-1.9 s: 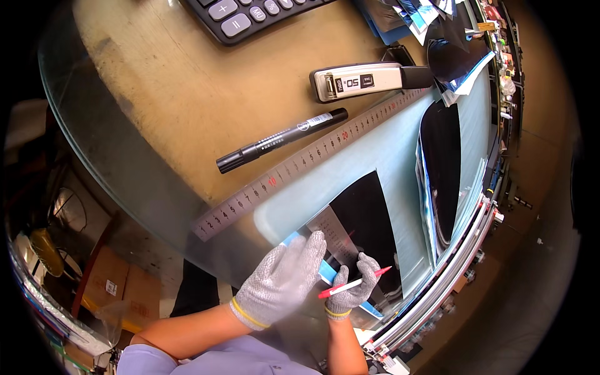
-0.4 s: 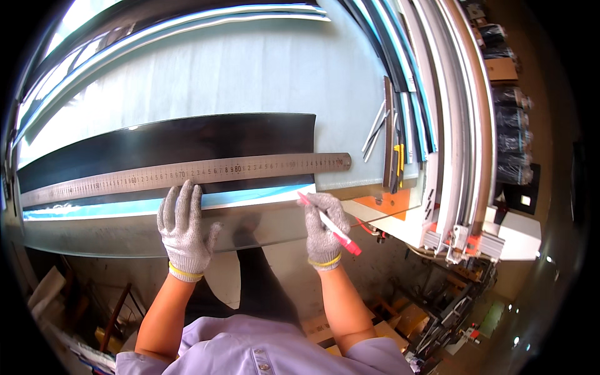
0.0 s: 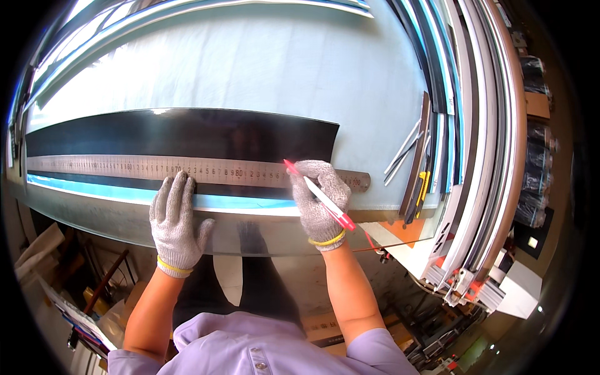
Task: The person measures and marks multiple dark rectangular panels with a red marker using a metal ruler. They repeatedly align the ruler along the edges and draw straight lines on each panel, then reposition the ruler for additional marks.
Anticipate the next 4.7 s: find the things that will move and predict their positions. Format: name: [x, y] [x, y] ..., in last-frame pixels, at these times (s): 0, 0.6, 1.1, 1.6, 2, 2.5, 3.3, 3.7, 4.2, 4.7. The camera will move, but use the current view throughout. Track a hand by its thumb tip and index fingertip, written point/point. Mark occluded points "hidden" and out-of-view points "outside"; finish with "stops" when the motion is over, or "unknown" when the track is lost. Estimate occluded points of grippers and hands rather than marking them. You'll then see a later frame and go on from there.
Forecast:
red and white marker: [321, 196] [315, 196] [314, 194] [319, 191] [308, 180] [303, 168] [125, 178] [228, 148] [265, 181] [221, 252]
long steel ruler: [187, 170] [190, 172] [193, 173] [189, 174] [174, 166] [165, 162] [112, 169] [133, 27] outside [99, 53]
dark panel with blue edge strip: [183, 150] [183, 150] [183, 150] [183, 150] [183, 150] [183, 150] [183, 150] [183, 150] [183, 150] [139, 167]
dark panel with blue edge strip: outside outside outside outside outside outside outside outside [155, 13] [166, 90]
left hand: [206, 219]/[188, 180] [211, 219]/[187, 183] [208, 218]/[185, 182] [207, 223]/[187, 184] [207, 215]/[191, 176] [102, 174]/[93, 141] [85, 162]/[83, 155] [82, 77]/[75, 54] [80, 62]/[89, 46] [87, 215]/[86, 199]
right hand: [294, 173]/[297, 168] [284, 173]/[291, 170] [284, 172]/[290, 170] [290, 168]/[294, 163] [292, 186]/[296, 159] [302, 175]/[297, 151] [128, 165]/[120, 150] [232, 126]/[221, 100] [253, 162]/[270, 136] [197, 225]/[203, 201]

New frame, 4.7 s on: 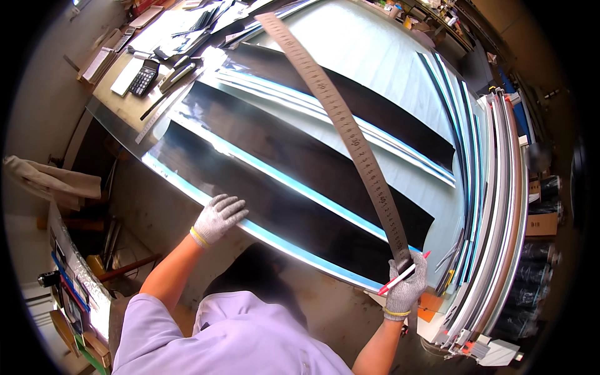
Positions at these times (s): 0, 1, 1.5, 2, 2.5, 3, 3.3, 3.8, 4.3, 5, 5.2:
red and white marker: [404, 274] [342, 252] [339, 252] [340, 247] [340, 244] [327, 250] [326, 248] [337, 248] [244, 195] [229, 182] [229, 181]
long steel ruler: [354, 141] [246, 191] [246, 191] [246, 183] [253, 189] [289, 215] [300, 221] [276, 200] [230, 169] [221, 165] [221, 164]
dark panel with blue edge strip: [267, 208] [261, 213] [263, 217] [262, 213] [272, 235] stops
left hand: [234, 222]/[246, 212] [200, 181]/[179, 155] [200, 182]/[180, 155] [200, 182]/[184, 147] [194, 183]/[180, 144] [179, 160]/[173, 142] [176, 159]/[172, 141] [183, 167]/[176, 145] [198, 179]/[187, 151] [205, 183]/[195, 161] [204, 183]/[195, 161]
right hand: [388, 263]/[408, 252] [331, 254]/[339, 236] [327, 255]/[336, 236] [327, 249]/[338, 232] [327, 240]/[342, 224] [321, 243]/[333, 232] [321, 240]/[332, 230] [331, 238]/[341, 228] [239, 190]/[239, 174] [230, 180]/[227, 166] [229, 180]/[227, 166]

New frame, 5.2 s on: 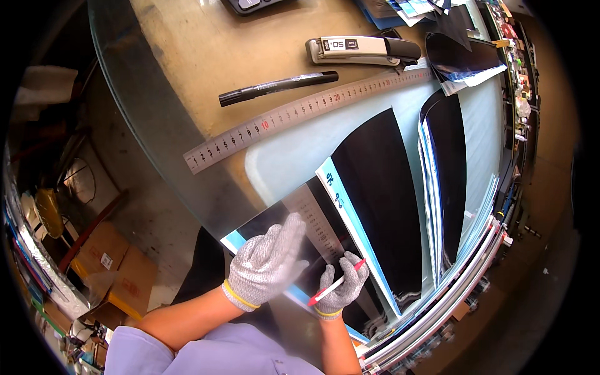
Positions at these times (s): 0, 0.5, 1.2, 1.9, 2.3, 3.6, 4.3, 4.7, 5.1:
red and white marker: [337, 282] [337, 285] [331, 278] [365, 349] [380, 336] [378, 330] [374, 322] [372, 318] [364, 317]
long steel ruler: [336, 255] [335, 257] [327, 250] [359, 300] [365, 308] [362, 310] [366, 311] [361, 301] [361, 299]
dark panel with blue edge strip: [314, 264] [314, 264] [314, 264] [314, 264] [314, 264] [314, 264] [314, 264] [314, 264] [340, 290]
left hand: [297, 261]/[299, 229] [298, 263]/[298, 230] [288, 254]/[292, 216] [341, 301]/[363, 298] [351, 318]/[368, 312] [351, 318]/[366, 312] [349, 315]/[368, 310] [328, 278]/[354, 269] [321, 287]/[358, 274]
right hand: [328, 266]/[341, 260] [328, 267]/[340, 262] [322, 262]/[335, 256] [367, 340]/[369, 338] [381, 327]/[382, 326] [377, 321]/[381, 322] [371, 320]/[380, 315] [370, 317]/[378, 311] [353, 317]/[372, 311]

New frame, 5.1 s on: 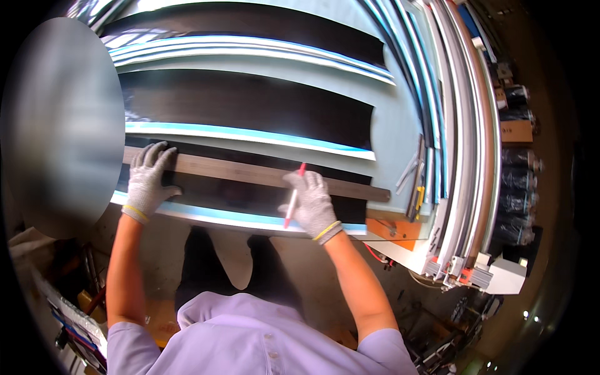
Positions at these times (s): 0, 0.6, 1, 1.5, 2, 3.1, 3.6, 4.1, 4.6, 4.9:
red and white marker: [294, 196] [266, 203] [279, 184] [272, 186] [270, 186] [93, 162] [95, 160] [96, 160] [169, 183] [168, 183]
long steel ruler: [239, 172] [169, 185] [177, 158] [155, 161] [154, 159] [126, 156] [126, 157] [117, 155] [151, 162] [150, 161]
dark panel with blue edge strip: [230, 186] [190, 170] [195, 150] [184, 153] stops
left hand: [171, 192]/[170, 149] [151, 181]/[135, 164] [157, 157]/[144, 139] [83, 156]/[70, 150] [79, 158]/[66, 151] [89, 180]/[81, 165] [87, 178]/[80, 165] [86, 176]/[79, 164] [79, 170]/[74, 152] [78, 170]/[74, 152]
right hand: [283, 208]/[289, 178] [254, 219]/[257, 186] [265, 195]/[272, 167] [262, 190]/[263, 166] [262, 186]/[266, 165] [97, 159]/[93, 142] [99, 160]/[94, 141] [97, 160]/[94, 141] [161, 173]/[170, 157] [160, 174]/[169, 157]

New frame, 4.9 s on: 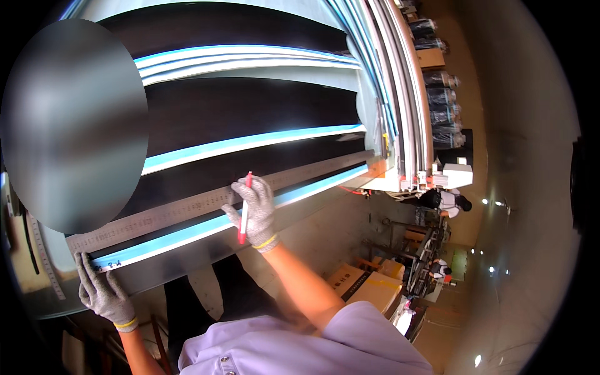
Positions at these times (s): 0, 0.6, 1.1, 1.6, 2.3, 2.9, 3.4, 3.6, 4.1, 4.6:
red and white marker: [246, 208] [179, 233] [187, 235] [187, 234] [212, 254] [373, 179] [366, 172] stops
long steel ruler: [220, 198] [174, 206] [193, 202] [185, 204] [224, 197] [315, 167] [303, 175] [297, 177] [283, 183] [271, 187]
left hand: [104, 268]/[83, 252] [124, 267]/[101, 251] [129, 266]/[111, 250] [128, 265]/[104, 251] [115, 262]/[88, 249] [319, 192]/[314, 173] stops
right hand: [224, 205]/[235, 184] [165, 229]/[159, 214] [178, 223]/[167, 211] [177, 223]/[165, 213] [192, 262]/[186, 230] [362, 172]/[363, 170] [352, 168]/[356, 165] stops

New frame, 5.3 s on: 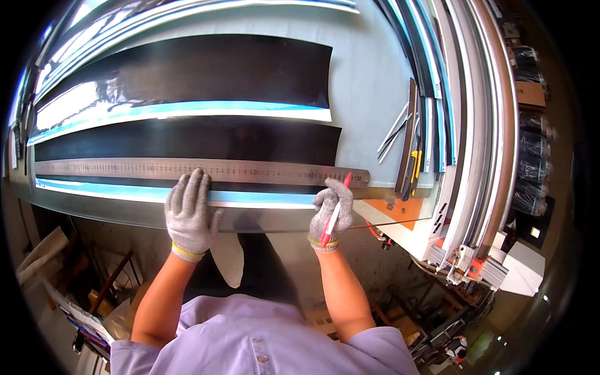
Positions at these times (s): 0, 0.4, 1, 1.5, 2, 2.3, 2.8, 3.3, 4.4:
red and white marker: [336, 209] [212, 235] [117, 205] [188, 240] [312, 208] [305, 207] [305, 210] [312, 203] [334, 209]
long steel ruler: [192, 170] [176, 151] stops
silver and black stapler: [25, 126] [25, 126] [39, 111] [56, 178] [254, 226] [253, 214] [254, 208] [232, 205] [91, 209]
left hand: [218, 207]/[203, 176] [168, 196]/[151, 162] [34, 122]/[31, 117] [59, 181]/[56, 177] [252, 232]/[246, 215] [254, 212]/[237, 186] [254, 206]/[238, 172] [232, 204]/[212, 170] [99, 198]/[79, 179]
right hand: [324, 192]/[326, 182] [203, 219]/[199, 218] [116, 196]/[108, 189] [178, 235]/[177, 232] [302, 200]/[306, 193] [300, 199]/[297, 192] [298, 200]/[300, 191] [307, 196]/[304, 188] [332, 204]/[328, 193]

